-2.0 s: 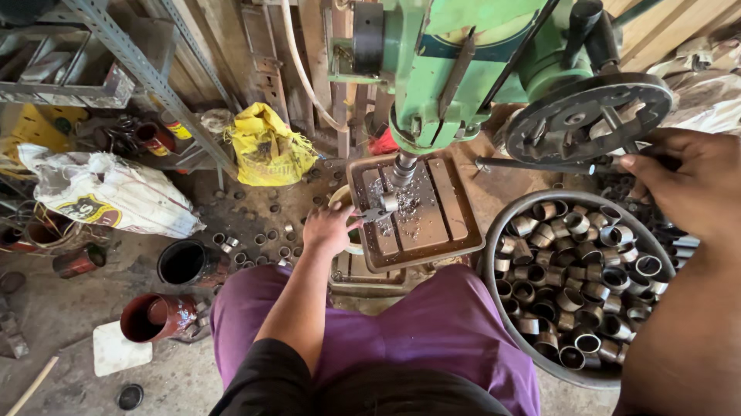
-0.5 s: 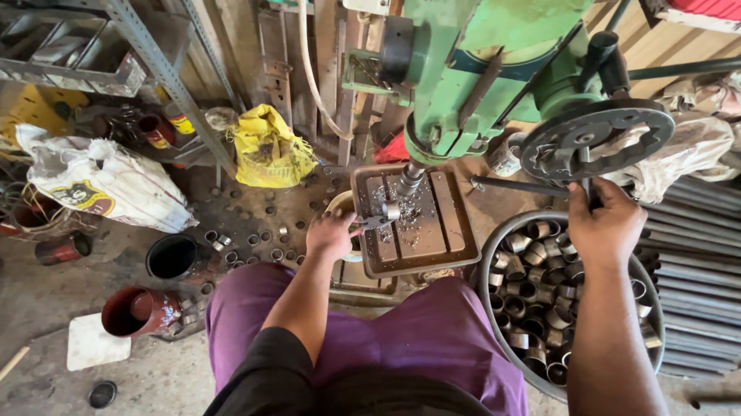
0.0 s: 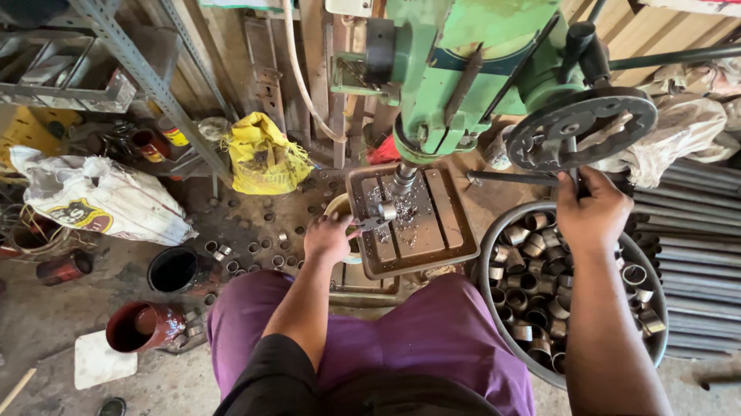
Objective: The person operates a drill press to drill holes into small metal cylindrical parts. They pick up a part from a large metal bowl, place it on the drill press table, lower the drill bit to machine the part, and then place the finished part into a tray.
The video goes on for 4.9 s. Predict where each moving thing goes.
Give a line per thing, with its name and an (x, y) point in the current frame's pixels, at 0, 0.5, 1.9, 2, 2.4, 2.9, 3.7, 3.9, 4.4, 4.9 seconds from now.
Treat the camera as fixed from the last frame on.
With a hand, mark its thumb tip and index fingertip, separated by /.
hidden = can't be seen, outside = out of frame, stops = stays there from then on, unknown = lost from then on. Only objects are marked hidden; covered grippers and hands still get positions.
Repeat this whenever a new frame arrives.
metal gripping pliers: (365, 224) (364, 224) (364, 226) (364, 225) (364, 223) (365, 224) (368, 224) (358, 219) (294, 221) (267, 237)
short steel pipe sleeve: (387, 211) (387, 211) (386, 213) (386, 211) (386, 211) (386, 211) (387, 209) (385, 205) (314, 202) hidden
left hand: (361, 233)/(350, 225) (358, 231)/(347, 223) (358, 233)/(349, 220) (358, 231)/(349, 221) (358, 231)/(348, 222) (357, 230)/(348, 221) (360, 232)/(352, 224) (346, 235)/(344, 218) (288, 240)/(273, 229) (267, 248)/(240, 239)
right hand: (565, 175)/(576, 169) (560, 173)/(571, 171) (684, 57)/(632, 55) (669, 107)/(636, 106) (578, 188)/(582, 164) (575, 185)/(587, 162) (667, 185)/outside (620, 194)/outside (652, 294)/(667, 290) (598, 321)/(614, 314)

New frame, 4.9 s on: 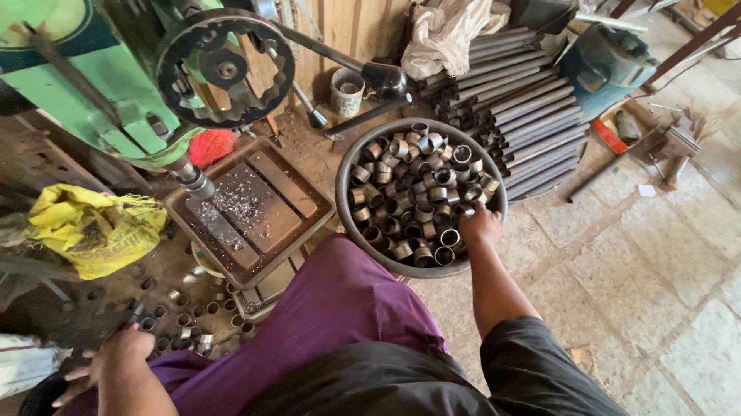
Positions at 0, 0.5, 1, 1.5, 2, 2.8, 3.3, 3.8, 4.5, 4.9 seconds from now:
metal gripping pliers: (133, 314) (210, 271) (272, 259) (273, 260) (232, 246) stops
drill press feed wheel with lever handles: (226, 69) (226, 69) (226, 69) (226, 69) (226, 69) (250, 88) (258, 86) (275, 82) (290, 81) (300, 80)
short steel pipe sleeve: (468, 213) (414, 199) (311, 230) (300, 234) (245, 225) stops
left hand: (138, 325)/(103, 334) (206, 301)/(209, 286) (259, 298)/(274, 277) (252, 304)/(260, 277) (225, 261)/(212, 258) stops
right hand: (463, 214)/(472, 202) (420, 205)/(416, 188) (325, 232)/(309, 218) (317, 233)/(303, 219) (436, 86)/(411, 89) (355, 127)/(352, 118) (356, 127)/(353, 110) (350, 128)/(349, 119) stops

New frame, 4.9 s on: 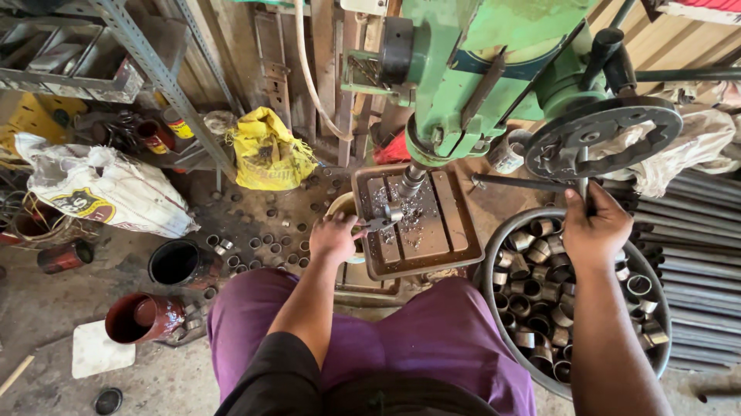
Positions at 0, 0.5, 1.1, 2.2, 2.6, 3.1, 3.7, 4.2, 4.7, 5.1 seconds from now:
metal gripping pliers: (373, 224) (374, 224) (372, 226) (370, 224) (371, 226) (356, 216) (275, 231) (350, 229) (434, 261) (427, 263)
drill press feed wheel with lever handles: (602, 138) (604, 141) (602, 142) (593, 141) (595, 137) (609, 120) stops
short steel pipe sleeve: (394, 213) (393, 211) (392, 214) (391, 213) (391, 212) (377, 201) hidden hidden hidden hidden
short steel pipe sleeve: hidden hidden hidden hidden hidden hidden (621, 325) (587, 290) (487, 267) (469, 264)
left hand: (365, 232)/(355, 221) (364, 233)/(351, 223) (363, 233)/(351, 223) (360, 234)/(351, 223) (361, 234)/(351, 225) (336, 235)/(333, 213) (279, 252)/(273, 236) (332, 258)/(342, 245) (388, 279)/(408, 265) (400, 277)/(406, 265)
right hand: (570, 191)/(576, 178) (581, 168)/(562, 171) (714, 58)/(656, 27) (579, 199)/(580, 185) (690, 216)/(675, 183) (723, 256)/outside (616, 324)/(626, 306) (600, 290)/(596, 285) (512, 255)/(479, 245) (465, 262)/(457, 245)

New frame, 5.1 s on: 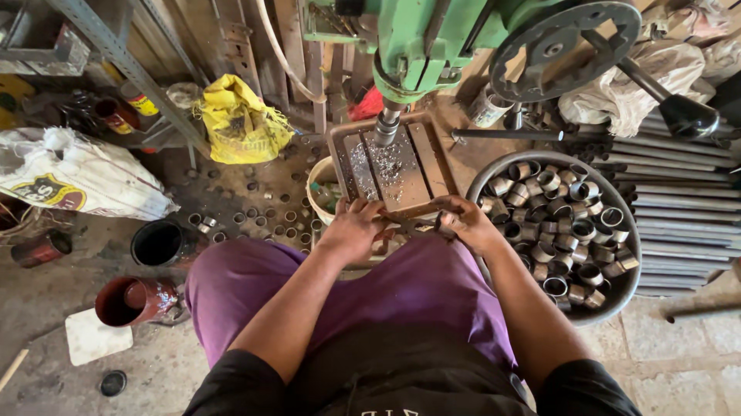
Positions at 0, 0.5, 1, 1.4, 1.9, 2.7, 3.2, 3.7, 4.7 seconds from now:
metal gripping pliers: (405, 222) (399, 220) (349, 183) stops
drill press feed wheel with lever handles: (564, 51) (564, 51) (564, 51) (560, 60) (564, 58) (558, 57) (564, 59) (548, 57) (556, 70)
short steel pipe sleeve: (447, 220) (434, 210) (368, 169) stops
left hand: (379, 237)/(384, 225) (379, 232)/(377, 222) (340, 192)/(330, 185) (344, 192)/(332, 184) (343, 191)/(333, 183) (343, 191)/(334, 184) (342, 191)/(332, 183) (340, 190)/(330, 183) (341, 196)/(334, 185)
right hand: (442, 218)/(435, 203) (428, 205)/(431, 190) (649, 116)/(614, 119) (597, 135)/(586, 120) (559, 137)/(556, 115) (550, 131)/(549, 119) (547, 128)/(555, 107) (538, 123)/(549, 106) outside

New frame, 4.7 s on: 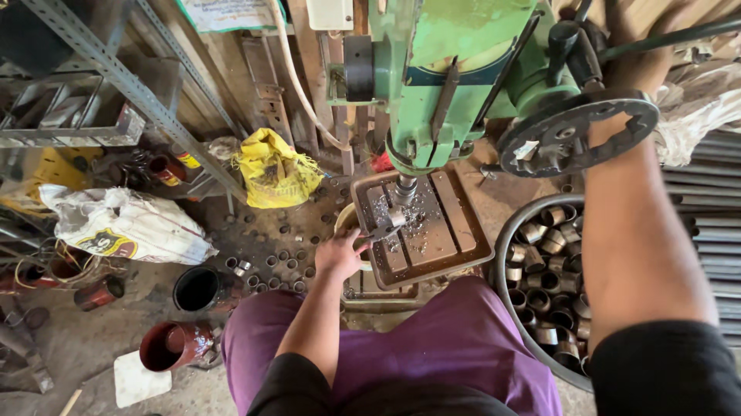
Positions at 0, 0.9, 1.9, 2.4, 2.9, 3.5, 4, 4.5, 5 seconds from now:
metal gripping pliers: (377, 233) (374, 234) (376, 234) (349, 228) (290, 262) (382, 257) (430, 274) (418, 273) (374, 233)
drill press feed wheel with lever handles: (578, 133) (568, 135) (573, 121) stops
short steel pipe sleeve: (397, 217) (393, 221) (395, 215) (364, 206) (330, 282) hidden hidden hidden hidden
short steel pipe sleeve: hidden hidden hidden hidden (592, 298) (557, 275) (491, 284) (458, 262) (392, 219)
left hand: (367, 246)/(360, 234) (363, 246)/(356, 235) (367, 244)/(355, 237) (335, 253)/(326, 240) (296, 268)/(275, 259) (371, 274)/(378, 259) (408, 292)/(414, 279) (398, 288)/(401, 270) (363, 243)/(356, 230)
right hand: (678, 14)/(601, 3) (583, 185)/(588, 164) (673, 176)/(701, 157) (719, 243)/outside (587, 310)/(590, 290) (583, 271)/(561, 261) (495, 261)/(470, 247) (481, 237)/(472, 230) (655, 169)/(638, 159)

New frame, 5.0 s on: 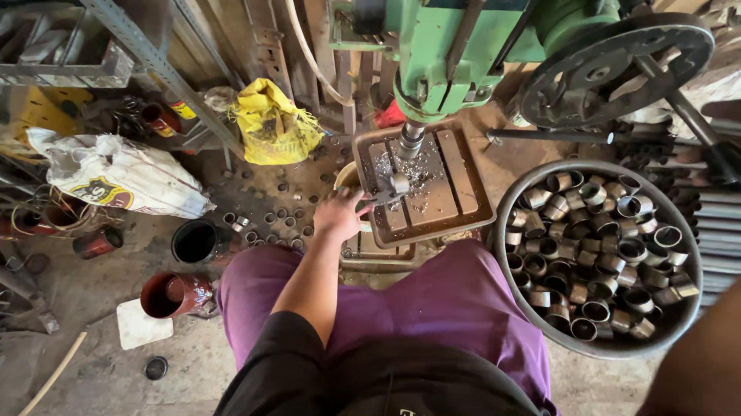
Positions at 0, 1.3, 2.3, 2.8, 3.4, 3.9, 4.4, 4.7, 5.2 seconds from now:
drill press feed wheel with lever handles: (614, 72) (613, 75) (612, 84) (619, 84) (620, 83) (617, 86) (619, 91) (622, 92) (609, 82)
right hand: (687, 137)/(669, 126) (590, 148)/(590, 139) (582, 149)/(581, 141) (581, 148)/(580, 138) (576, 144)/(574, 142) (589, 137)/(571, 155) (595, 89)/(587, 85) (590, 111)/(595, 99) (595, 148)/(603, 138)

